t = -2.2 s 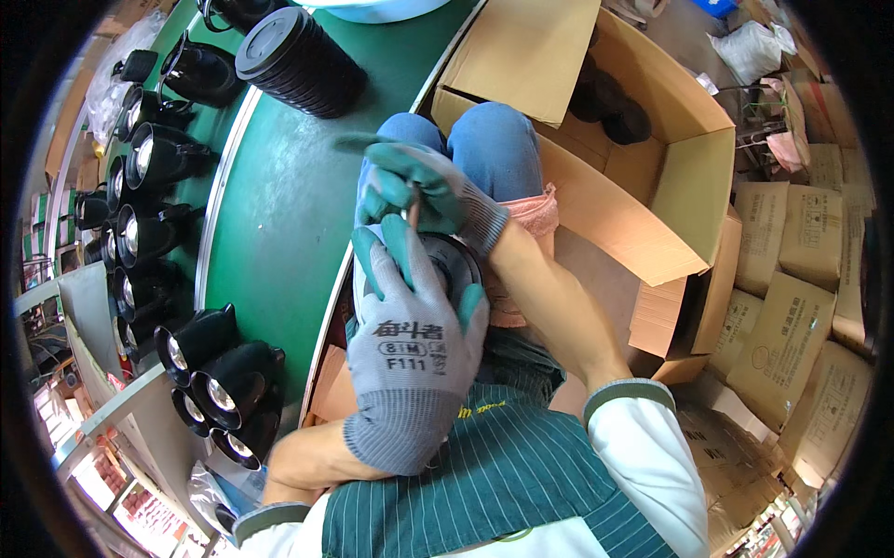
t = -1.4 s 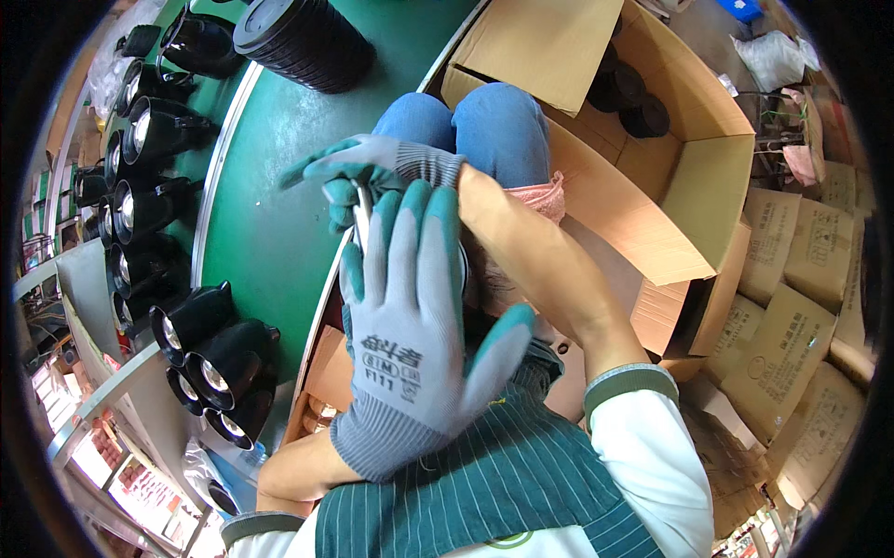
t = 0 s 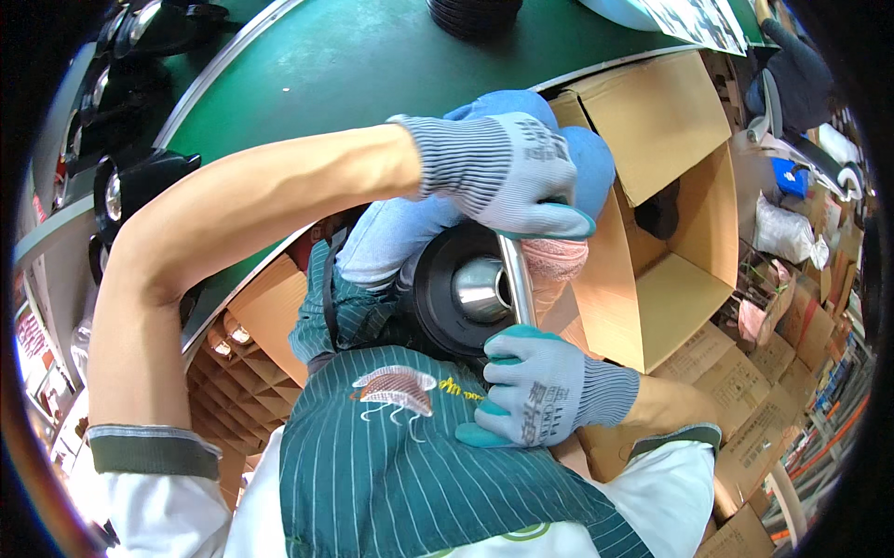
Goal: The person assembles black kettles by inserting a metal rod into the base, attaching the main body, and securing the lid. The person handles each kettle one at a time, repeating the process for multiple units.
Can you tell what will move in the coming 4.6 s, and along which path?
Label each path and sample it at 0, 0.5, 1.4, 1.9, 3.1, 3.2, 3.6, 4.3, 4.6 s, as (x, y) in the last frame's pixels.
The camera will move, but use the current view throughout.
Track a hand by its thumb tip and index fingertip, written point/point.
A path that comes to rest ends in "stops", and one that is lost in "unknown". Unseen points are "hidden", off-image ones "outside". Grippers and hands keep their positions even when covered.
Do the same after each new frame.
metal T-handle wrench: (508, 279) (505, 279) (501, 221) (508, 228) (265, 99) (257, 97) stops
black kettle: (464, 293) (464, 293) (464, 293) (464, 293) (523, 261) (497, 144) outside outside outside
left hand: (577, 225)/(533, 207) (611, 253)/(583, 230) (509, 285)/(461, 181) (490, 322)/(478, 239) (286, 129)/(242, 93) (291, 188)/(237, 136) outside unknown
right hand: (483, 418)/(511, 407) (394, 401)/(388, 380) (565, 288)/(547, 212) (544, 161)/(511, 161) (534, 348)/(650, 256) (628, 199)/(630, 151) (411, 6)/(347, 13) outside outside

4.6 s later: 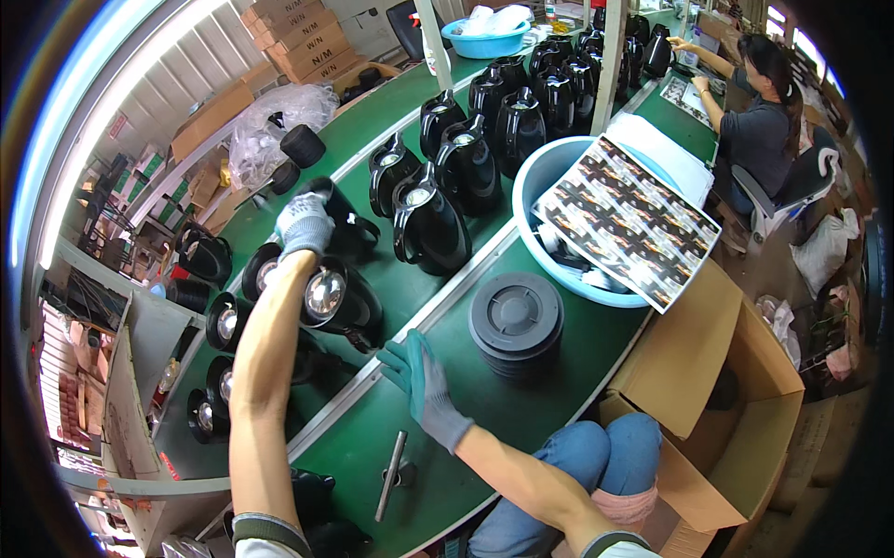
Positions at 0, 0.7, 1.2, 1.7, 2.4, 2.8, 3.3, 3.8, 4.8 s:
black kettle: (339, 220) (395, 485) (436, 520) (434, 477) (478, 536) (503, 537) (492, 557) outside (521, 545)
round black base cap: (515, 314) (515, 314) (515, 314) (510, 296) outside (581, 493) (579, 549) (599, 521) (622, 501)
left hand: (330, 217)/(325, 198) (404, 501)/(410, 488) (449, 516)/(446, 490) (424, 481)/(426, 445) (487, 548)/(506, 494) (443, 513)/(435, 493) (442, 521)/(439, 494) (445, 546)/(445, 534) (470, 538)/(468, 507)
right hand: (418, 338)/(407, 332) (454, 475)/(431, 450) outside (489, 332)/(513, 257) outside (597, 494)/(585, 434) outside/(580, 484) (596, 503)/(576, 462) (614, 514)/(608, 460)

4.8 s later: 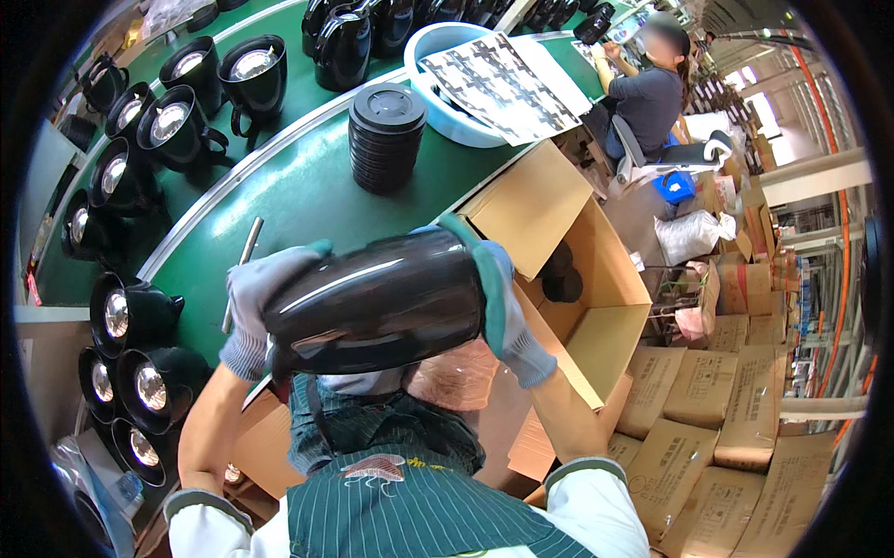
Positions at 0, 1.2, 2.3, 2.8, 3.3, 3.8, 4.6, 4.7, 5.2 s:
metal T-handle wrench: (246, 262) (246, 262) (246, 262) (246, 262) (246, 262) (325, 290) (457, 329) (447, 331) (445, 348)
black kettle: (377, 304) (343, 366) (347, 300) (349, 312) (431, 332) (480, 346) (405, 386) stops
round black base cap: (475, 282) (448, 374) (447, 300) (448, 310) (522, 317) (567, 320) (425, 368) stops
left hand: (322, 307)/(320, 264) (296, 326)/(319, 315) (281, 293)/(292, 266) (295, 297)/(294, 269) (410, 373)/(448, 259) (300, 294)/(275, 249) (405, 364)/(401, 311) (414, 373)/(395, 307) (399, 355)/(401, 320)
right hand: (469, 283)/(456, 241) (403, 456)/(397, 347) (448, 354)/(472, 232) (450, 349)/(457, 244) (509, 313)/(483, 284) (542, 317)/(519, 281) (489, 287)/(450, 266) (456, 276)/(428, 252) (468, 301)/(432, 289)

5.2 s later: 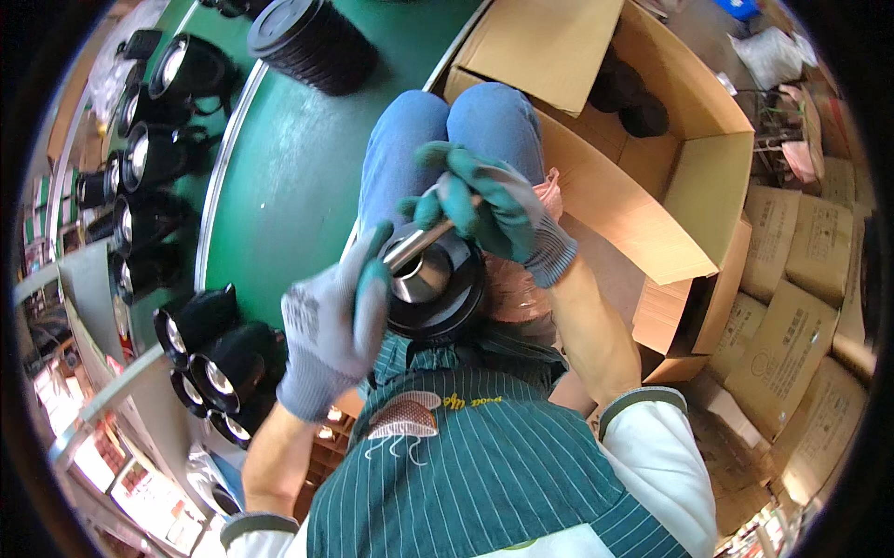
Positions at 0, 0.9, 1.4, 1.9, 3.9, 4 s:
metal T-handle wrench: (419, 251) (369, 244) (425, 269) (435, 181) (237, 229) (237, 229)
black kettle: (433, 300) (433, 300) (433, 300) (433, 300) (179, 16) (179, 18)
left hand: (374, 275)/(374, 226) (571, 167)/(575, 193) (424, 244)/(397, 226) (478, 264)/(406, 193) (182, 25)/(165, 14) (180, 26)/(167, 15)
right hand: (462, 167)/(414, 168) (374, 396)/(390, 375) (552, 177)/(498, 129) (430, 125)/(422, 147) (350, 187)/(332, 204) (349, 187)/(331, 204)

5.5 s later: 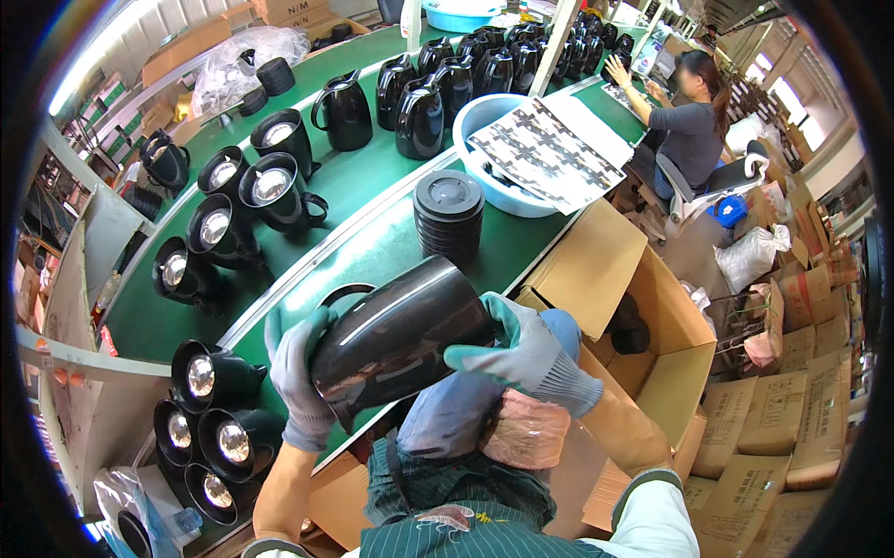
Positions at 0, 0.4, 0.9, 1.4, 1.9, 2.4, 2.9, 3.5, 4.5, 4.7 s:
black kettle: (402, 339) (369, 353) (382, 361) (428, 399) (407, 369) (428, 378) (428, 374) (400, 389) (426, 412) (422, 425)
round black base cap: (448, 194) (448, 194) (419, 296) (504, 398) (502, 360) (519, 368) (512, 352) (446, 353) (509, 397) (518, 403)
left hand: (353, 358)/(322, 322) (319, 357)/(330, 342) (368, 365)/(381, 337) (404, 416)/(423, 378) (367, 358)/(363, 336) (370, 366)/(369, 345) (369, 365)/(359, 338) (339, 404)/(319, 369) (350, 440)/(348, 418) (349, 442)/(352, 409)
right hand: (452, 361)/(456, 312) (425, 222)/(446, 185) (426, 350)/(420, 240) (497, 477)/(494, 383) (516, 413)/(540, 346) (521, 421)/(542, 319) (529, 339)/(497, 287) (440, 406)/(449, 335) (462, 424)/(463, 353) (498, 466)/(495, 389)

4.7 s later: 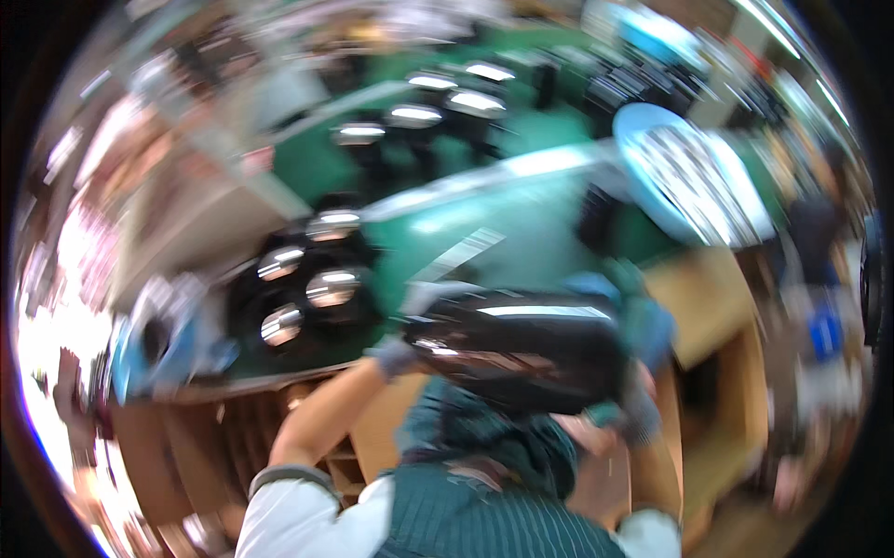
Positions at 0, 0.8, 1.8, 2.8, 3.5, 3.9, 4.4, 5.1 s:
metal T-handle wrench: (454, 259) (454, 259) (578, 302) (593, 342) (584, 366) (594, 384) (612, 352) (605, 328)
black kettle: (517, 349) (555, 348) (551, 391) (545, 405) stops
round black base cap: (619, 349) (654, 378) (582, 370) (566, 382) stops
left hand: (456, 322)/(472, 301) (537, 309)/(547, 285) (576, 322)/(593, 286) (597, 414)/(614, 344) (596, 328)/(619, 314) (648, 357)/(630, 359) (634, 346)/(634, 302) (599, 390)/(581, 327)
right hand: (577, 394)/(612, 319) (659, 404)/(664, 358) (673, 380)/(644, 339) (612, 294)/(583, 275) (584, 454)/(592, 439) (522, 440)/(546, 442) (523, 406)/(544, 394) (639, 366)/(624, 338)

